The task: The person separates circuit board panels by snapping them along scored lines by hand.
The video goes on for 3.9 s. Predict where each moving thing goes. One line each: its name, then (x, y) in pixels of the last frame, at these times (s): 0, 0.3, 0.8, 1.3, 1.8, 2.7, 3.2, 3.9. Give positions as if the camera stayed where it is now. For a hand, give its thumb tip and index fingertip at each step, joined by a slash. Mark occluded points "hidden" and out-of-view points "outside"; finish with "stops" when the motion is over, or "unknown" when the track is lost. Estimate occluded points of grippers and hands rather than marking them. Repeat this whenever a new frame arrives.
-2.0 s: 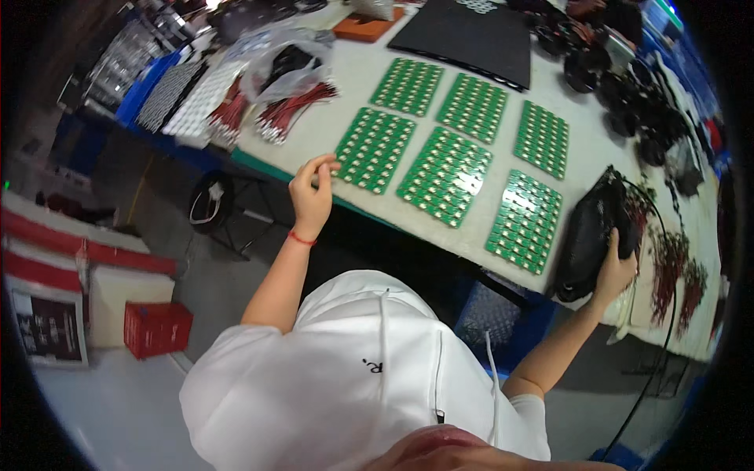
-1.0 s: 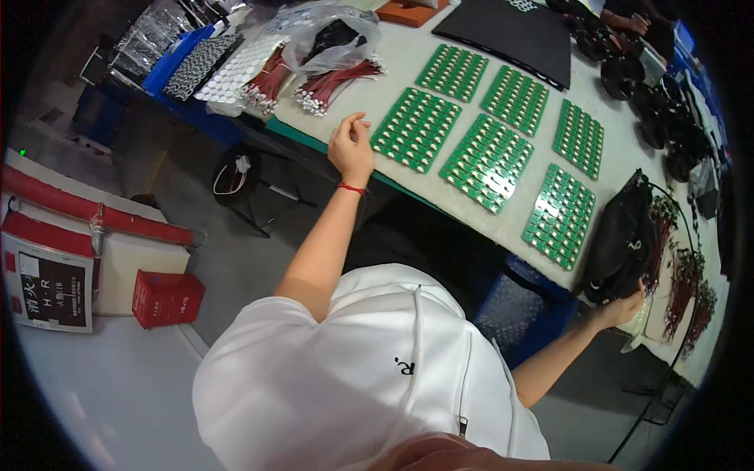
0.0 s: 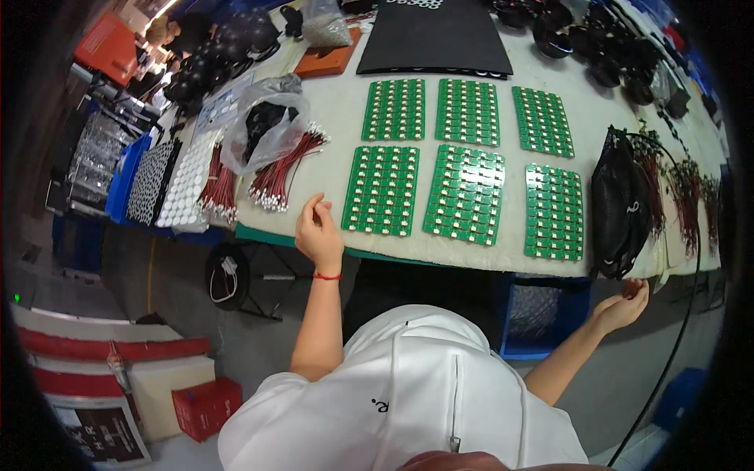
green circuit board panel: (381, 191) (381, 191) (381, 191) (381, 191) (381, 191) (388, 199) (392, 200) (394, 200)
left hand: (318, 204)/(320, 195) (319, 199)/(323, 191) (314, 198)/(318, 189) (316, 195)/(320, 189) (360, 132)/(367, 135) (364, 157)/(368, 151) stops
right hand: (644, 285)/(643, 276) (613, 308)/(619, 306) (523, 254)/(530, 247) (496, 204)/(498, 172) (387, 234)/(378, 217) (397, 175)/(386, 159) (397, 156)/(391, 151) (386, 121)/(389, 119)

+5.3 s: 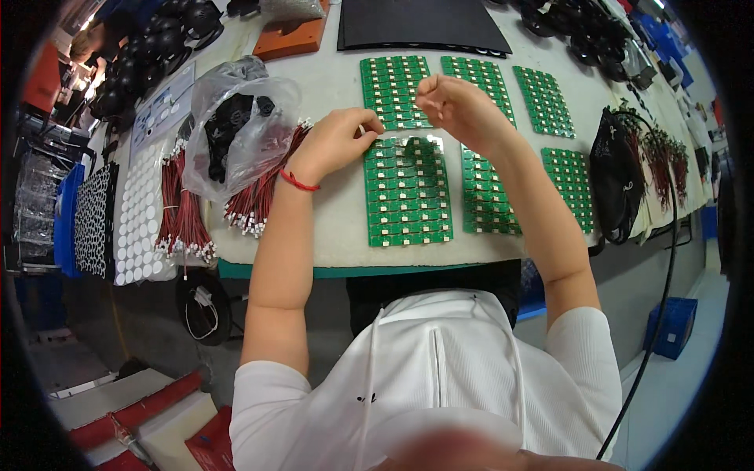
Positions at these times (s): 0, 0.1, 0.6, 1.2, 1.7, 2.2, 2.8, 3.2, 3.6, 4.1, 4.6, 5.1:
left hand: (374, 139)/(375, 133) (388, 136)/(388, 129) (404, 155)/(402, 142) (396, 158)/(400, 147) (395, 157)/(402, 148) (406, 160)/(408, 148) (398, 164)/(401, 150) (391, 156)/(388, 149) (386, 152)/(384, 146) (370, 157)/(367, 150) (375, 156)/(372, 152) (377, 153)/(374, 144)
right hand: (428, 76)/(418, 91) (417, 114)/(415, 121) (417, 145)/(418, 136) (429, 143)/(433, 135) (434, 122)/(440, 125) (434, 154)/(438, 151) (433, 126)/(431, 129) (423, 159)/(420, 149) (412, 134)/(409, 141) (401, 162)/(401, 149) (414, 124)/(404, 137) (388, 136)/(394, 146)

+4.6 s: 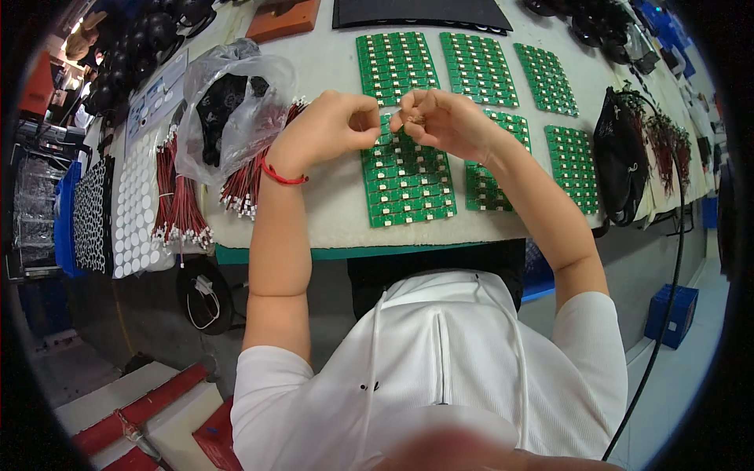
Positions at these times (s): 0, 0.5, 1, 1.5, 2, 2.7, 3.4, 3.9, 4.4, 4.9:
left hand: (373, 133)/(369, 129) (374, 130)/(371, 121) (375, 145)/(372, 140) (367, 124)/(364, 118) (409, 139)/(410, 132) (366, 106)/(368, 100) (414, 149)/(407, 141) (334, 105)/(338, 112) (378, 150)/(371, 146) (378, 145)/(367, 142)
right hand: (413, 99)/(402, 113) (386, 112)/(392, 123) (398, 147)/(400, 136) (432, 94)/(424, 104) (427, 137)/(433, 125) (447, 101)/(443, 108) (435, 152)/(436, 142) (439, 112)/(434, 116) (395, 152)/(397, 144) (396, 149)/(401, 141)

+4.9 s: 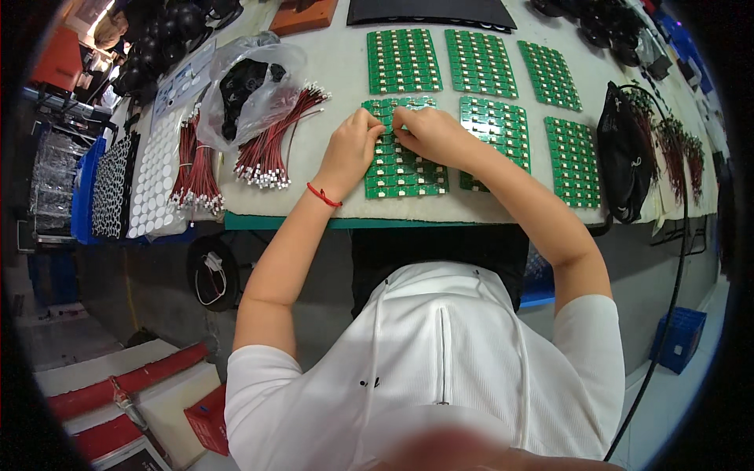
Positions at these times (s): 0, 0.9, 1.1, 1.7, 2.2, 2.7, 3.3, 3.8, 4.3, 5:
left hand: (382, 128)/(372, 125) (378, 143)/(372, 141) (384, 141)/(375, 138) (380, 136)/(373, 132) (349, 108)/(357, 107) (418, 140)/(414, 137) (394, 109)/(396, 114) (419, 150)/(412, 147) (419, 145)/(411, 139) (362, 135)/(370, 136)
right hand: (398, 133)/(403, 126) (396, 142)/(399, 136) (399, 142)/(401, 134) (396, 135)/(402, 132) (441, 89)/(441, 103) (434, 143)/(440, 136) (454, 116)/(447, 122) (440, 154)/(439, 148) (440, 153)/(444, 144) (401, 149)/(404, 137)

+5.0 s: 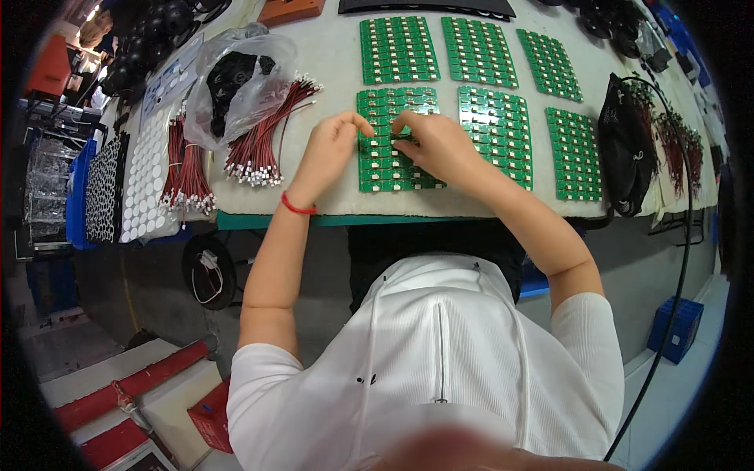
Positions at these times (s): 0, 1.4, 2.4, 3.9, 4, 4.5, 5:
left hand: (356, 127)/(364, 128) (333, 120)/(339, 121) (372, 151)/(366, 146) (410, 149)/(403, 143) (409, 147)/(403, 140) (514, 259)/(519, 251) (529, 265)/(541, 261)
right hand: (397, 141)/(399, 129) (414, 104)/(412, 107) (393, 155)/(400, 144) (437, 144)/(442, 142) (456, 134)/(456, 135) (509, 225)/(496, 221) (524, 246)/(519, 241)

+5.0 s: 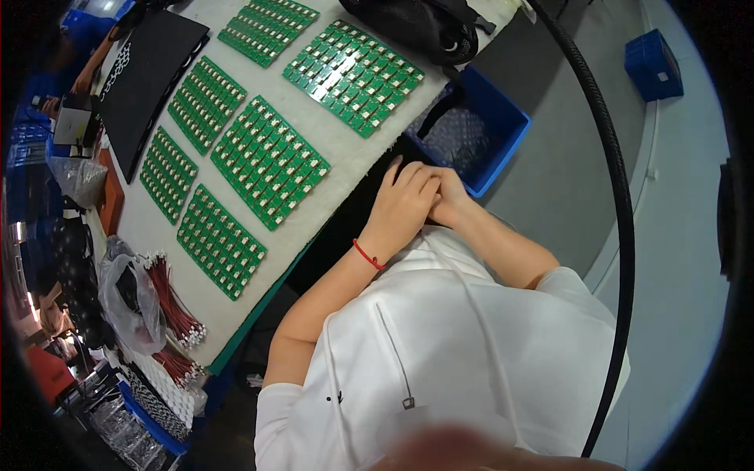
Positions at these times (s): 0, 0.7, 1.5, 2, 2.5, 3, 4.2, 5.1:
green circuit board panel: (220, 241) (220, 241) (220, 241) (220, 241) (220, 238) (219, 238) (219, 238) (209, 251)
left hand: (431, 196)/(438, 183) (374, 217)/(381, 205) (322, 278)/(334, 265) (242, 286)/(218, 277) (229, 273)/(221, 268) (234, 270)/(229, 268) (248, 248)/(241, 243) (239, 285)/(230, 281)
right hand: (423, 171)/(415, 173) (469, 118)/(465, 109) (470, 97)/(476, 103) (271, 264)/(259, 260) (243, 259)/(233, 255) (243, 261)/(235, 255) (258, 233)/(254, 228) (239, 236)/(237, 251)

